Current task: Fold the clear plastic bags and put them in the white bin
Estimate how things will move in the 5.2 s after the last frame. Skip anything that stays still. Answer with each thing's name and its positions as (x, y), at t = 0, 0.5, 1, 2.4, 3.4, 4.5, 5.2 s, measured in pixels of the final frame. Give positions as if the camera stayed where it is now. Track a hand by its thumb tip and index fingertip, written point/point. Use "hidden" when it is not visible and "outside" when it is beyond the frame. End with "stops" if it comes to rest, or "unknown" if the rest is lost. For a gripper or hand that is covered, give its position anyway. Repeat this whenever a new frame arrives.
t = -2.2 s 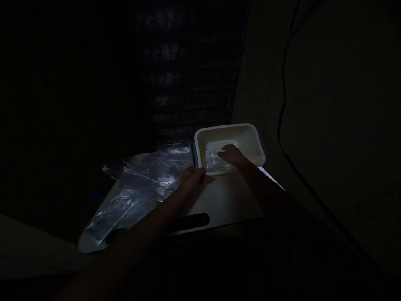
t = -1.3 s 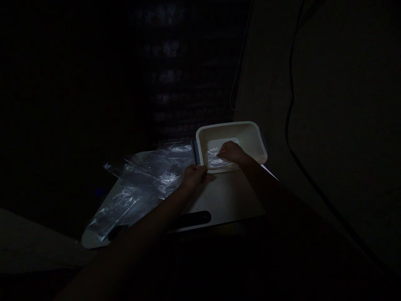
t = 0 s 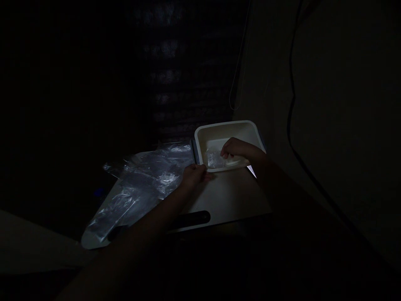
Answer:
small folded clear plastic bag: (216, 158) (215, 150) (215, 150) hidden hidden hidden hidden
clear plastic bag: hidden hidden hidden (177, 166) (189, 171) (203, 173) (202, 169)
left hand: (207, 168)/(205, 168) (205, 159)/(205, 160) (202, 150)/(202, 151) (179, 164)/(180, 157) (196, 165)/(200, 166) (191, 153)/(192, 155) (171, 157)/(171, 159)
right hand: (224, 152)/(219, 158) (231, 143)/(231, 148) (222, 147)/(228, 153) (217, 172)/(218, 175) (214, 168)/(207, 149) (219, 172)/(218, 174) (233, 162)/(233, 164)

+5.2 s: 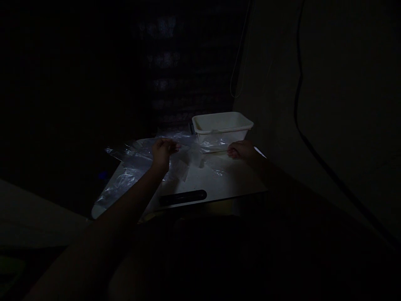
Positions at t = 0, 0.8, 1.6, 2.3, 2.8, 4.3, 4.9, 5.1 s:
clear plastic bag: (199, 153) (204, 153) (167, 138) (201, 143) (219, 143) (206, 156) (213, 146) (213, 142)
left hand: (170, 141)/(170, 143) (192, 140)/(194, 139) (140, 122)/(142, 123) (199, 123)/(198, 125) (204, 145)/(203, 146) (192, 137)/(193, 140) (187, 138)/(191, 133) (187, 142)/(194, 136)
right hand: (229, 147)/(230, 148) (224, 158)/(224, 155) (188, 146)/(190, 145) (216, 126)/(215, 122) (225, 126)/(224, 128) (220, 158)/(218, 149) (231, 134)/(224, 136) (237, 143)/(228, 139)

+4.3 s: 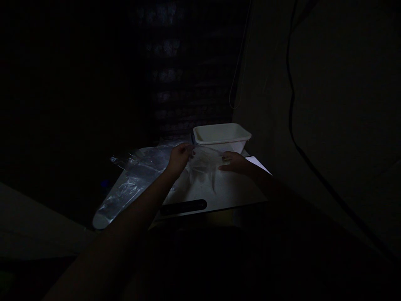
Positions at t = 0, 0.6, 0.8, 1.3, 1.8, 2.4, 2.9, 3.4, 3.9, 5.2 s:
clear plastic bag: (207, 166) (213, 156) (213, 153) (217, 176) (216, 180) (216, 181) (218, 184) (217, 182) (218, 184) (210, 182)
left hand: (193, 148)/(194, 150) (189, 149)/(192, 144) (188, 153)/(196, 147) (194, 176)/(197, 175) (224, 203)/(217, 186) (224, 192)/(219, 178) (232, 204)/(224, 186) (231, 202)/(225, 184) (231, 197)/(220, 179) (199, 178)/(199, 176)
right hand: (220, 168)/(218, 158) (230, 146)/(224, 147) (236, 155)/(227, 150) (243, 174)/(234, 175) (226, 181)/(222, 177) (227, 181)/(218, 178) (226, 174)/(219, 169) (219, 173)/(213, 168) (230, 175)/(223, 170) (214, 179)/(211, 180)

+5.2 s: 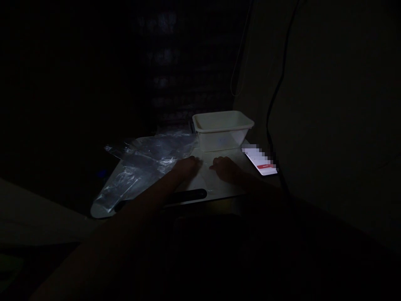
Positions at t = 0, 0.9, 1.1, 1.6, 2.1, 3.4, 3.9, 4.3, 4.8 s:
clear plastic bag: (209, 172) (209, 172) (209, 171) (207, 169) (211, 173) (215, 170) (217, 171) (218, 172) (219, 175)
left hand: (198, 167)/(198, 166) (193, 163)/(199, 158) (196, 159)/(200, 154) (197, 155)/(192, 146) (212, 175)/(206, 158) (213, 187)/(205, 185) (212, 189)/(205, 192) (213, 186)/(207, 188) (219, 205)/(221, 195)
right hand: (214, 169)/(211, 170) (214, 163)/(208, 160) (215, 167)/(207, 169) (218, 167)/(207, 167) (214, 166)/(206, 167) (221, 161)/(220, 166) unknown

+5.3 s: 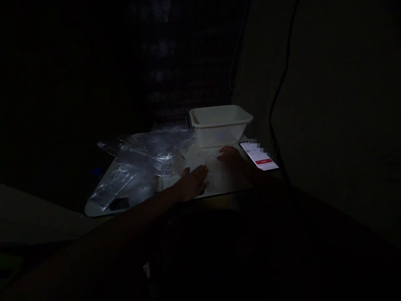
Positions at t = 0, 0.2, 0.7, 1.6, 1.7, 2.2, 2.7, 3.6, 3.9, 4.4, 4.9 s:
clear plastic bag: (216, 170) (215, 168) (210, 168) (217, 163) (217, 163) (220, 162) (218, 163) (216, 162) (217, 163) stops
left hand: (209, 184)/(209, 171) (210, 187)/(209, 171) (213, 207)/(213, 182) (222, 188)/(220, 172) (223, 189)/(221, 173) (238, 179)/(238, 169) (238, 182)/(237, 171) (235, 176)/(236, 168) (235, 177)/(235, 167) (222, 162)/(226, 158) (222, 166)/(222, 159)
right hand: (219, 157)/(220, 152) (210, 158)/(214, 144) (203, 158)/(210, 147) unknown

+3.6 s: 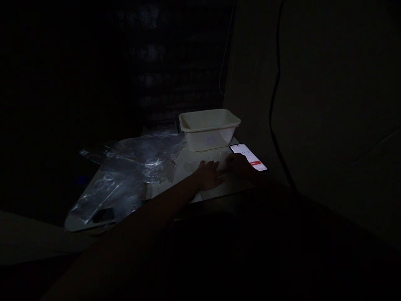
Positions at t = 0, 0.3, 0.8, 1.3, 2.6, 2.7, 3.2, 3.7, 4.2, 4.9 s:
clear plastic bag: (207, 166) (208, 167) (210, 167) (211, 167) (211, 169) (211, 169) (210, 170) (207, 169) (200, 167) (199, 164)
left hand: (226, 180)/(227, 171) (225, 180)/(225, 170) (212, 166)/(217, 162) (212, 171)/(213, 163) (220, 179)/(217, 168) (220, 179)/(217, 168) (219, 179)/(217, 168) (207, 176)/(207, 164) (180, 171)/(182, 168) (183, 155)/(186, 144)

